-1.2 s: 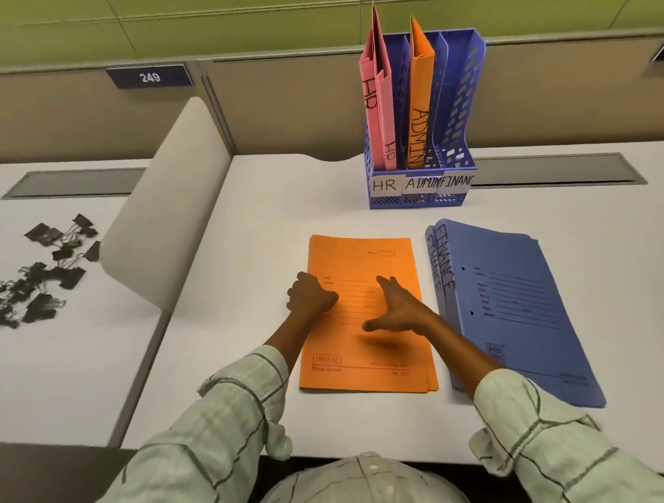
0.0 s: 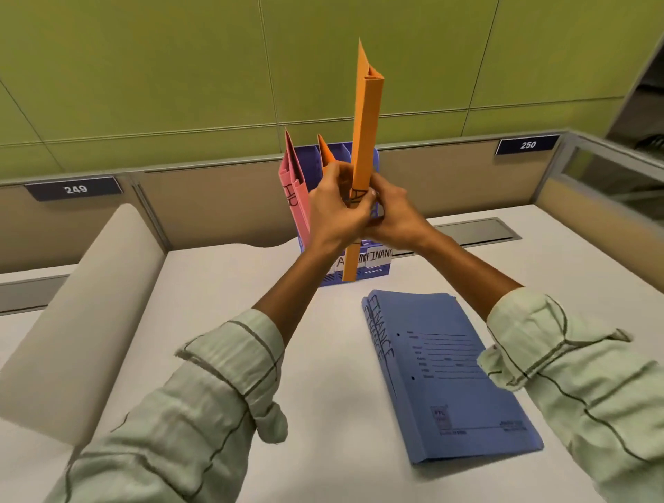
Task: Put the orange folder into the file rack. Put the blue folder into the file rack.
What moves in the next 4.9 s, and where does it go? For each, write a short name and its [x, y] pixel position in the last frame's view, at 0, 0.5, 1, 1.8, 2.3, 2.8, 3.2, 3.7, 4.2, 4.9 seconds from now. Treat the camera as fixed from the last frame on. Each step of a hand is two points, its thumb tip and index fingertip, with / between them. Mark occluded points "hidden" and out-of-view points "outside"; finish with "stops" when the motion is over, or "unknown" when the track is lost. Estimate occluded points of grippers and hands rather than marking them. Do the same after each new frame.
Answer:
orange folder: [361, 166] [359, 149] [377, 108] [339, 194] stops
blue FINANCE folder: [448, 371] [448, 371] [448, 371] [448, 371] [448, 371] [443, 368] [439, 369] [448, 360] [433, 203] [385, 140]
left hand: [373, 192]/[358, 176] [359, 177]/[356, 163] [369, 147]/[372, 127] [343, 205]/[334, 196] [382, 318]/[357, 319] [416, 364]/[393, 353] [425, 360]/[397, 350] [425, 350]/[412, 346] [446, 224]/[430, 195] [400, 168]/[381, 149]
right hand: [347, 233]/[353, 170] [356, 196]/[355, 156] [370, 155]/[371, 124] [359, 239]/[369, 192] [407, 341]/[413, 303] [413, 387]/[424, 347] [410, 389]/[423, 346] [413, 372]/[426, 332] [435, 261]/[436, 179] [386, 182]/[378, 154]

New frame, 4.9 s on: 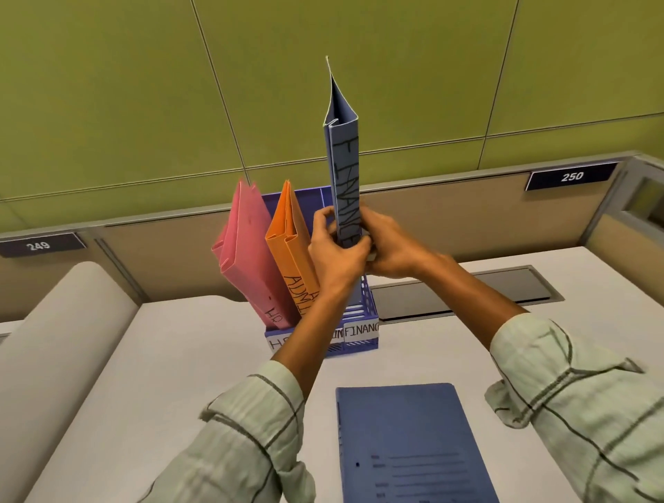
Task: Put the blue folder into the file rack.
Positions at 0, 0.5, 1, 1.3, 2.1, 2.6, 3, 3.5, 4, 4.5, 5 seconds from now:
blue FINANCE folder: [347, 202] [339, 219] [341, 251] [340, 259] stops
blue FINANCE folder: [415, 462] [415, 462] [415, 462] [415, 462] [426, 481] [432, 441] [417, 346] [374, 253] [349, 216] [343, 197] [350, 204]
left hand: [367, 239]/[341, 215] [360, 250]/[339, 225] [358, 283]/[335, 257] [355, 345]/[327, 325] [372, 482]/[354, 476] [382, 423]/[375, 412] [407, 357]/[388, 329] [392, 270]/[361, 240] [367, 227]/[333, 200] [362, 208]/[336, 187] [364, 223]/[338, 195]
right hand: [351, 254]/[342, 217] [352, 283]/[347, 217] [334, 284]/[336, 272] [353, 354]/[364, 297] outside/[398, 446] [389, 470]/[410, 403] [387, 416]/[414, 318] [367, 339]/[367, 237] [356, 289]/[346, 200] [359, 258]/[342, 186] [356, 251]/[354, 198]

